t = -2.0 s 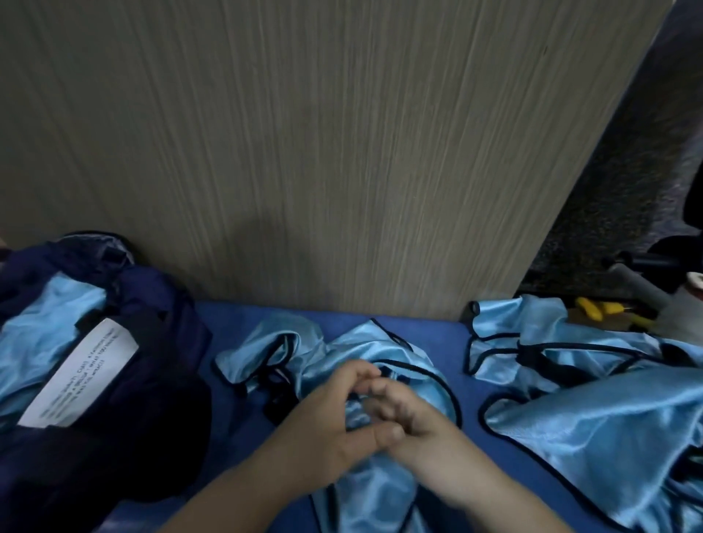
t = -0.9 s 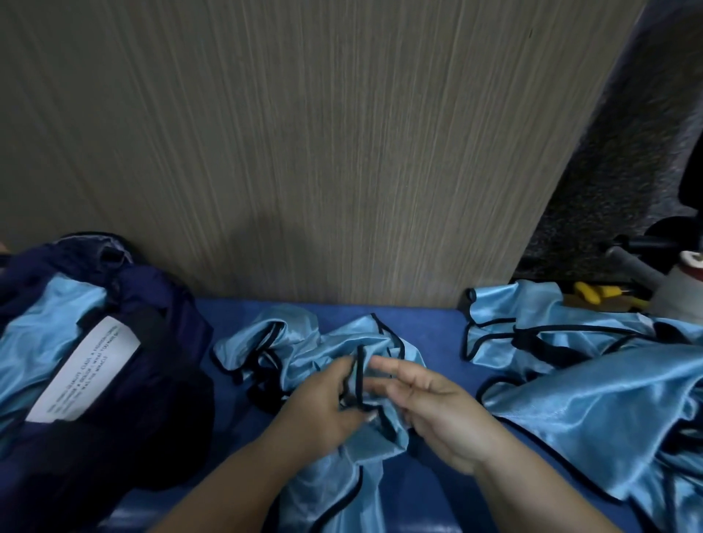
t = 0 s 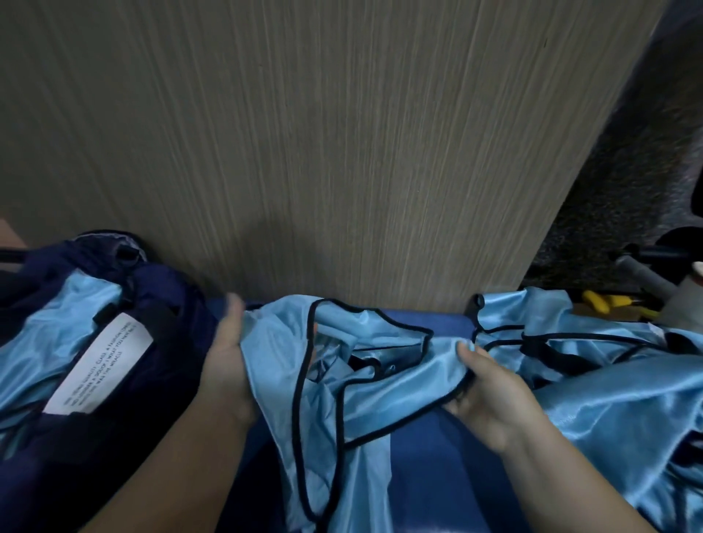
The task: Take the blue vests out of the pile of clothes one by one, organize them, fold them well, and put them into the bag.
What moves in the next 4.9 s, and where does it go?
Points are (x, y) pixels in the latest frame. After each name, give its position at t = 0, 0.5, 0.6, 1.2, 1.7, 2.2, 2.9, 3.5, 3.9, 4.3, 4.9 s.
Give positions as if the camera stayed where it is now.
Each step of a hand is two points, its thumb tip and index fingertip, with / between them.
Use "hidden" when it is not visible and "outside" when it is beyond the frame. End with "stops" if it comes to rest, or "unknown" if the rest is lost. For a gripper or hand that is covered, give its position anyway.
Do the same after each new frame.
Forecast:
light blue vest with black trim: (341, 407) (347, 405) (353, 413) (364, 423) (365, 429) (369, 435) (337, 307) hidden hidden outside outside
left hand: (245, 297)/(303, 311) (280, 312)/(306, 314) (272, 311)/(288, 301) (289, 325)/(291, 304) (291, 322)/(268, 279) (309, 347)/(307, 290) outside unknown
right hand: (451, 345)/(436, 342) (477, 336)/(442, 340) (493, 334)/(458, 333) (486, 341)/(486, 311) (481, 361)/(467, 320) (504, 320)/(497, 308) unknown

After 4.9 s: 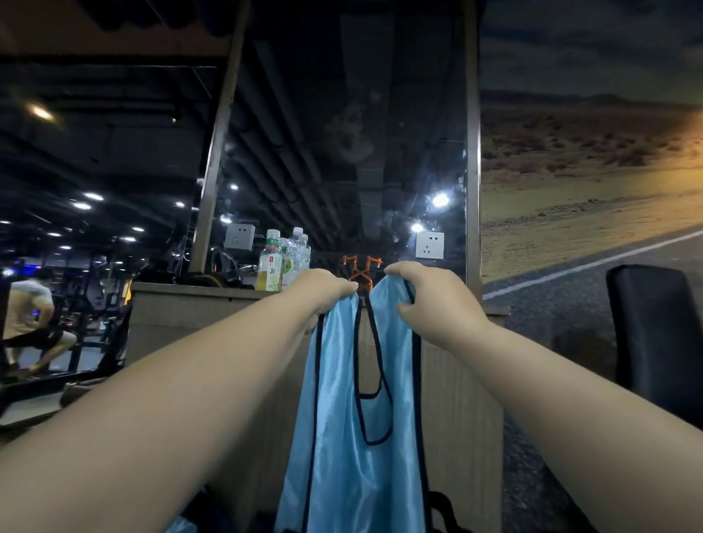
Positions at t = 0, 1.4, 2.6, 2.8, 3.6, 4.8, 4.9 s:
light blue vest with black trim: (357, 429) (366, 445) (383, 447) (390, 453) (401, 465) (390, 494) (389, 494)
left hand: (356, 282)/(341, 290) (378, 329)/(370, 282) (351, 323)/(374, 316) (357, 320)/(375, 318) (399, 364)/(388, 324) (381, 398)/(381, 388) (384, 398)/(383, 387)
right hand: (408, 297)/(387, 261) (379, 325)/(369, 257) (368, 323)/(375, 317) (366, 325)/(374, 319) (374, 310)/(387, 310) (371, 396)/(373, 364) (377, 398)/(372, 369)

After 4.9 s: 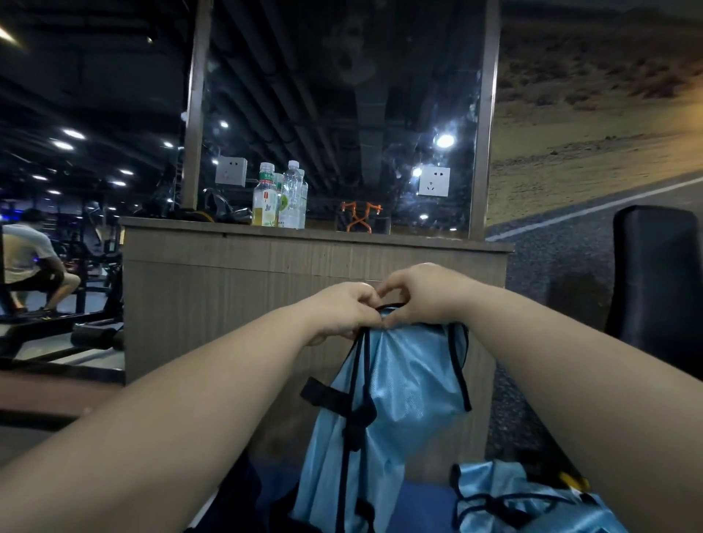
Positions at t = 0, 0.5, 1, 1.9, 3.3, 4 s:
light blue vest with black trim: (387, 412) (391, 409) (392, 428) (399, 445) (383, 438) (382, 439)
left hand: (383, 326)/(383, 316) (363, 365)/(368, 353) (379, 362)/(385, 353) (378, 399)/(380, 357) (380, 373)/(380, 355) (372, 374)/(368, 358)
right hand: (377, 325)/(372, 298) (395, 309)/(419, 302) (400, 362)/(388, 326) (384, 368)/(391, 352) (380, 366)/(394, 346) (370, 364)/(385, 353)

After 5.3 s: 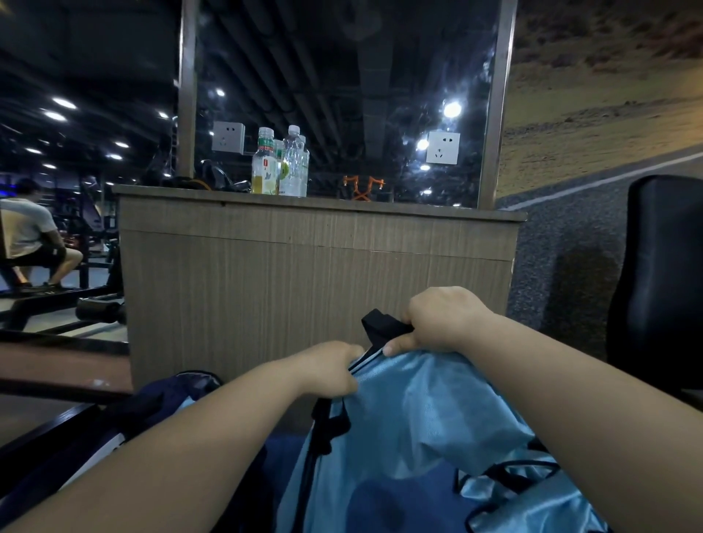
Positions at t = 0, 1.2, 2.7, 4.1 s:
light blue vest with black trim: (395, 418) (382, 444) (389, 452) (398, 429)
left hand: (352, 384)/(361, 377) (370, 399)/(369, 368) (373, 403)/(380, 388) (383, 449)/(366, 432)
right hand: (380, 349)/(425, 334) (362, 370)/(377, 366) (390, 361)/(412, 354) (383, 361)/(407, 364)

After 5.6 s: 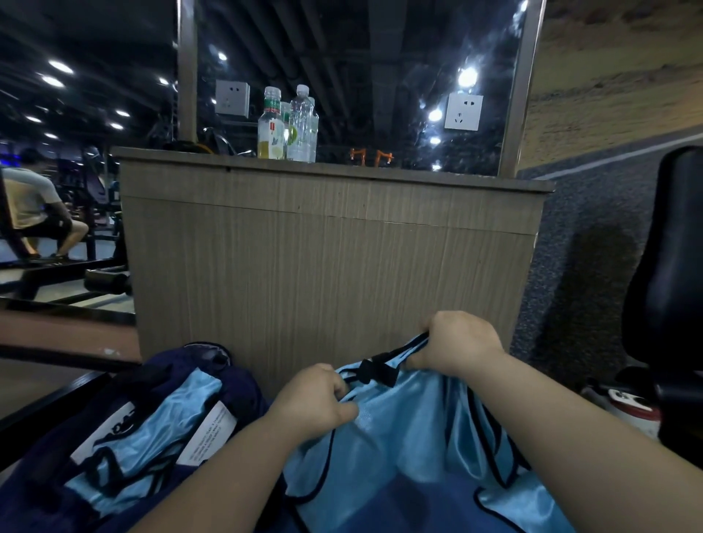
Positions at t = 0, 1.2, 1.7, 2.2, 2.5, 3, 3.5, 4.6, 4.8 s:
light blue vest with black trim: (395, 423) (369, 450) (355, 477) (338, 488) (306, 479) (342, 477) (343, 471) (345, 486) (355, 498)
left hand: (356, 401)/(342, 402) (311, 374)/(303, 401) (266, 382)/(272, 383) (241, 380)/(247, 379) (384, 457)/(386, 456) (418, 472)/(415, 453) (417, 485)/(409, 451) (387, 436)/(385, 439) (370, 450)/(368, 446)
right hand: (396, 363)/(429, 352) (410, 418)/(427, 413) (413, 416)/(427, 413) (447, 430)/(462, 442) (462, 472)/(480, 471) (491, 431)/(488, 419) (497, 434)/(502, 431) (415, 456)/(412, 421) (430, 521)/(425, 493)

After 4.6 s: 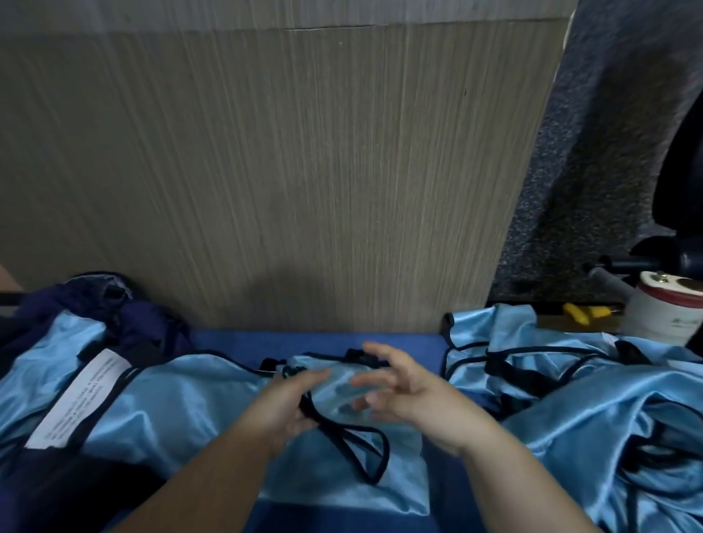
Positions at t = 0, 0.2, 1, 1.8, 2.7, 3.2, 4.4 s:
light blue vest with black trim: (275, 440) (295, 445) (269, 438) (267, 445) (273, 446) (270, 443) (396, 429)
left hand: (331, 370)/(334, 370) (314, 386)/(314, 379) (384, 450)/(375, 403) (386, 464)/(374, 396) (383, 464)/(369, 393) (370, 442)/(354, 381) (335, 359)/(359, 380)
right hand: (362, 400)/(361, 351) (382, 479)/(381, 437) (410, 416)/(414, 406) (416, 371)/(409, 375) (423, 374)/(414, 365) (384, 417)/(407, 440) (387, 342)/(388, 338)

